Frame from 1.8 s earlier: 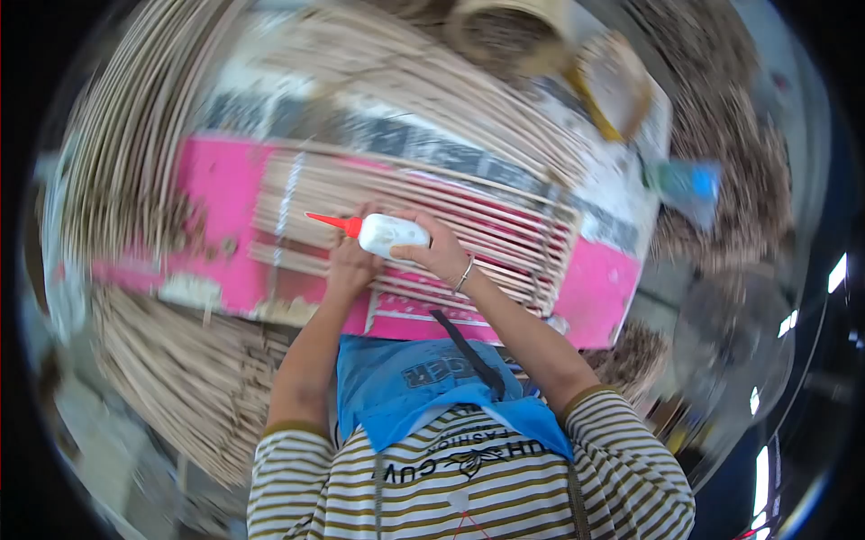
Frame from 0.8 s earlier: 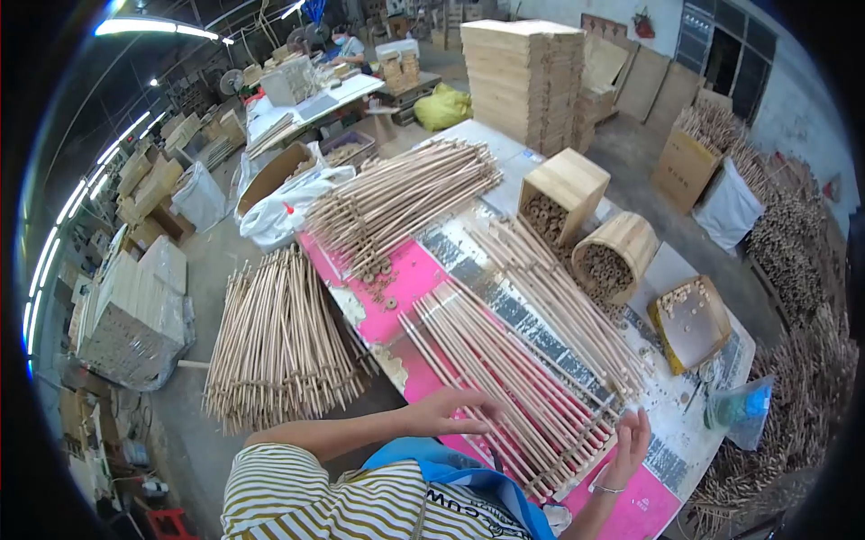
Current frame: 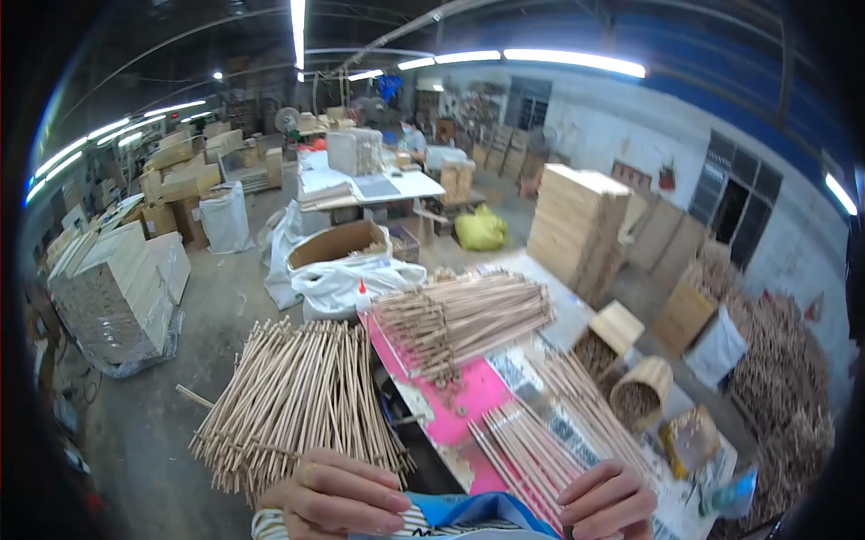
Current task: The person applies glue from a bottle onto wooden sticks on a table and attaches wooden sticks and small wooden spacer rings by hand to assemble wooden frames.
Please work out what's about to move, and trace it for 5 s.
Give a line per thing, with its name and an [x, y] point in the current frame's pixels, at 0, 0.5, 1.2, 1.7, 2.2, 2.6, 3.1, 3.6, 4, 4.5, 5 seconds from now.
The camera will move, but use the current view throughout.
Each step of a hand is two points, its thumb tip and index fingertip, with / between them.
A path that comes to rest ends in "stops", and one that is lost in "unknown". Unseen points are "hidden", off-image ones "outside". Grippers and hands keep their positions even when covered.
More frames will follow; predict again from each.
left hand: outside outside outside outside [341, 539]/[346, 518] [331, 528]/[340, 508] [329, 512]/[338, 491] [329, 492]/[339, 473] [378, 451]/[387, 444] [436, 491]/[437, 489] [484, 492]/[487, 487]
right hand: outside [588, 536]/outside [612, 504]/[577, 528] [544, 537]/outside outside outside outside outside outside [551, 469]/[541, 463] [615, 502]/[610, 500]

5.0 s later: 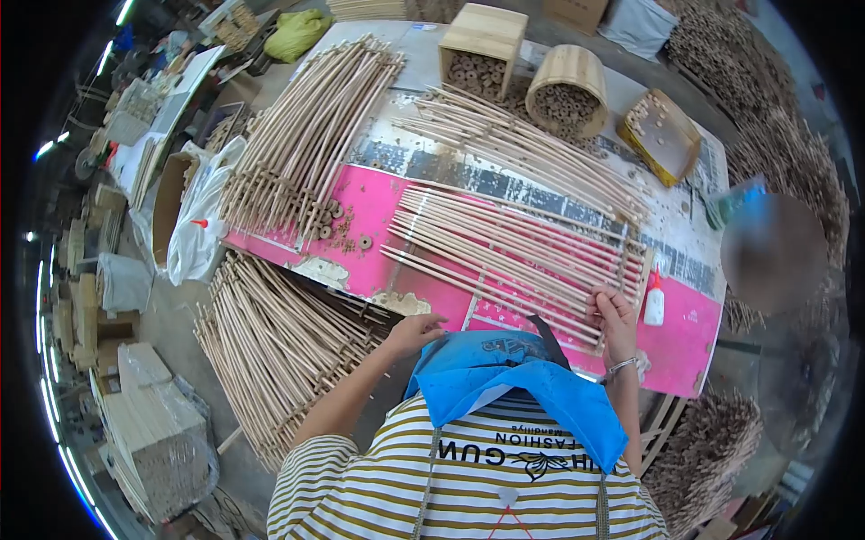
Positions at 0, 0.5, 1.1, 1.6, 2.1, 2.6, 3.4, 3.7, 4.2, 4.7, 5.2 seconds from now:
long wooden stick: [530, 208] [530, 208] [519, 206] [520, 206] [507, 201] [509, 199] [528, 202] [533, 203] [530, 202] [537, 200] [530, 204]
small wooden spacer ring: [365, 243] [365, 243] [367, 237] [361, 206] [384, 173] [391, 177] [413, 172] [418, 171] [430, 171] [439, 169] [438, 175]
left hand: [440, 333]/[443, 320] [376, 275]/[368, 259] [369, 243]/[366, 229] [371, 203]/[367, 201] [375, 169]/[383, 167] [385, 168]/[392, 171] [407, 164]/[412, 170] [415, 163]/[419, 165] [415, 168]/[411, 167] [434, 177]/[444, 159] [436, 182]/[443, 165]
right hand: [601, 295]/[593, 290] [529, 263]/[524, 260] [531, 209]/[532, 202] [536, 208]/[539, 206] [536, 209]/[540, 204] [537, 213]/[541, 207] [527, 200]/[534, 199] [528, 198]/[533, 198] [534, 200]/[538, 200] [535, 199]/[538, 201] [533, 206]/[537, 204]

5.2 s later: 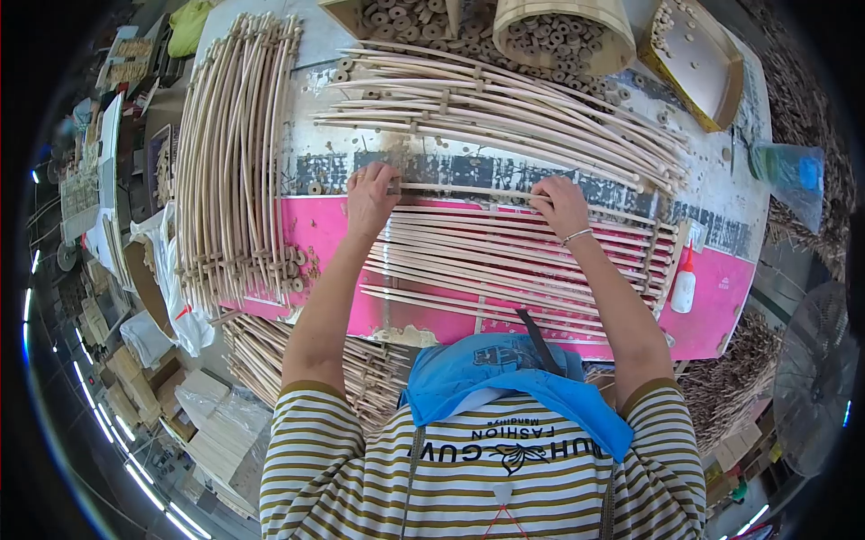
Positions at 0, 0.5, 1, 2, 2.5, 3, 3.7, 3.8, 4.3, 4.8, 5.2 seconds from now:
long wooden stick: [520, 212] [520, 212] [519, 212] [507, 210] [458, 214] [416, 283] [413, 300] [416, 301] [445, 301] [456, 285] [472, 264]
small wooden spacer ring: [315, 189] [315, 188] [315, 187] [320, 242] [325, 275] [285, 320] [275, 329] [274, 326] [301, 308] [320, 278] [326, 256]
left hand: [395, 198]/[396, 174] [341, 187]/[327, 168] [322, 190]/[310, 184] [322, 178]/[311, 174] [305, 287]/[315, 274] [277, 337]/[285, 325] [264, 349]/[275, 336] [264, 348]/[277, 333] [283, 328]/[296, 317] [301, 298]/[312, 288] [314, 271]/[326, 257]
right hand: [532, 202]/[537, 196] [532, 210]/[535, 203] [520, 217]/[524, 214] [528, 218]/[528, 213] [490, 262]/[488, 258] [437, 321]/[434, 315] [432, 335]/[428, 329] [437, 335]/[432, 329] [455, 334]/[453, 328] [464, 312]/[470, 304] [472, 288]/[480, 282]

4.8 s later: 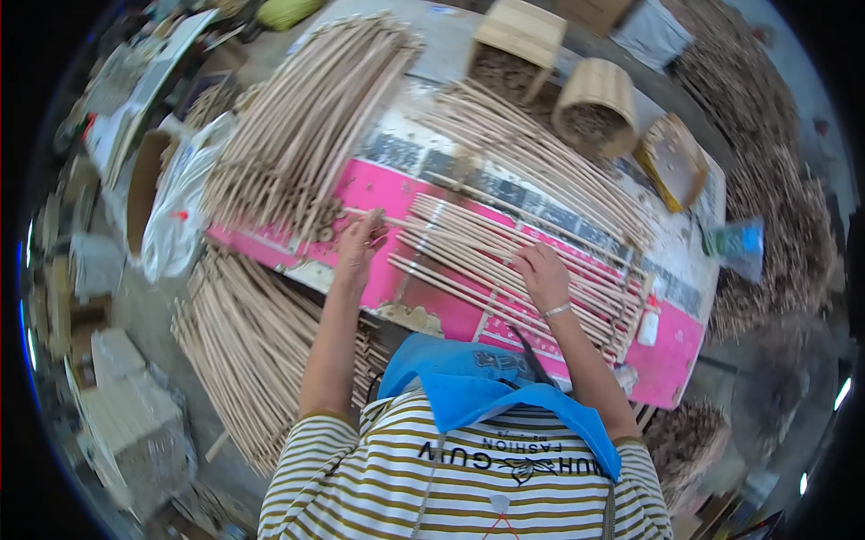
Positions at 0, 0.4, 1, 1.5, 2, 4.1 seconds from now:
long wooden stick: [497, 255] [511, 251] [540, 235] [538, 233] [537, 229] [537, 225]
small wooden spacer ring: [377, 219] [383, 209] [439, 194] [439, 194] [447, 194] [453, 193]
left hand: [369, 214]/[379, 215] [384, 204]/[392, 203] [399, 194]/[393, 184] [434, 194]/[446, 169] [444, 203]/[452, 183] [510, 104]/[506, 84]
right hand: [516, 259]/[520, 256] [518, 251]/[522, 251] [547, 236]/[547, 237] [544, 231]/[545, 233] [543, 236]/[547, 232] [549, 207]/[547, 205]

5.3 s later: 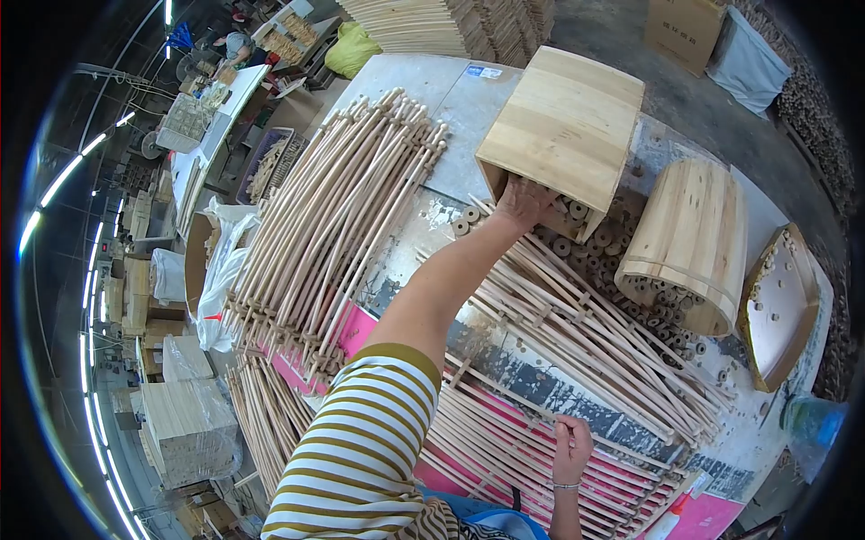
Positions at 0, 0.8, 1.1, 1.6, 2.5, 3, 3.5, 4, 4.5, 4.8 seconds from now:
long wooden stick: hidden hidden hidden hidden [537, 440] [537, 440] [533, 446] [494, 464] [478, 473] [479, 473]
handful of wooden spacer rings: [543, 197] [541, 197] [543, 200] [543, 195] [382, 357] [378, 357] [367, 353] stops
small wooden spacer ring: hidden hidden hidden hidden hidden hidden [366, 363] [364, 370] [374, 383] [382, 392]
left hand: [551, 219]/[552, 187] [548, 213]/[554, 188] [554, 219]/[552, 189] [548, 203]/[554, 176] [377, 376]/[377, 358] [369, 373]/[365, 351] [357, 371]/[361, 357] [361, 386]/[360, 370] [371, 402]/[367, 385] [377, 410]/[373, 394]
right hand: [562, 425]/[560, 422] [559, 423]/[556, 420] [558, 425]/[555, 420] [559, 426]/[558, 421] [553, 460]/[555, 454] [550, 448]/[553, 440] [544, 454]/[547, 450] [515, 478]/[516, 472] [487, 491]/[494, 486] [487, 489]/[496, 485]

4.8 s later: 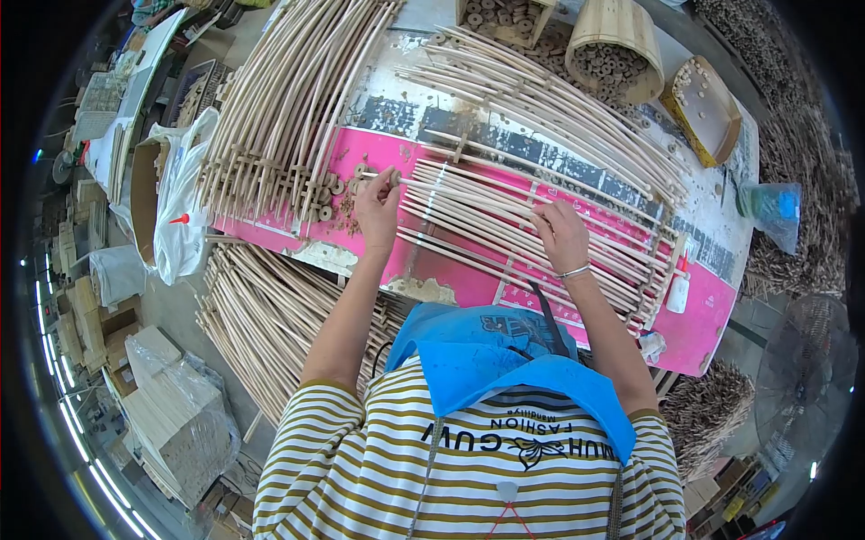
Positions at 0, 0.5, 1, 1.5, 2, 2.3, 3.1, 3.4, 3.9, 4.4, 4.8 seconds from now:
long wooden stick: [519, 208] [535, 213] [552, 210] [555, 209] [556, 204] [555, 203] [553, 202] [554, 202] [558, 154] stops
small wooden spacer ring: [393, 178] [413, 179] [436, 177] [444, 173] [447, 172] [447, 172] [445, 173] [446, 172] [464, 125] stops
left hand: [397, 188]/[391, 169] [419, 187]/[417, 169] [440, 186]/[442, 168] [449, 182]/[450, 163] [450, 182]/[450, 164] [450, 181]/[451, 163] [447, 181]/[448, 163] [448, 181]/[449, 162] [410, 156]/[407, 143] [369, 179]/[366, 161] [372, 183]/[363, 169]
right hand: [533, 221]/[539, 212] [535, 218]/[540, 217] [545, 215]/[549, 213] [550, 211]/[554, 212] [553, 212]/[556, 212] [551, 211]/[553, 212] [547, 211]/[551, 208] [549, 210]/[551, 209] [563, 159]/[564, 156] [556, 189]/[557, 185] [551, 205]/[554, 200]

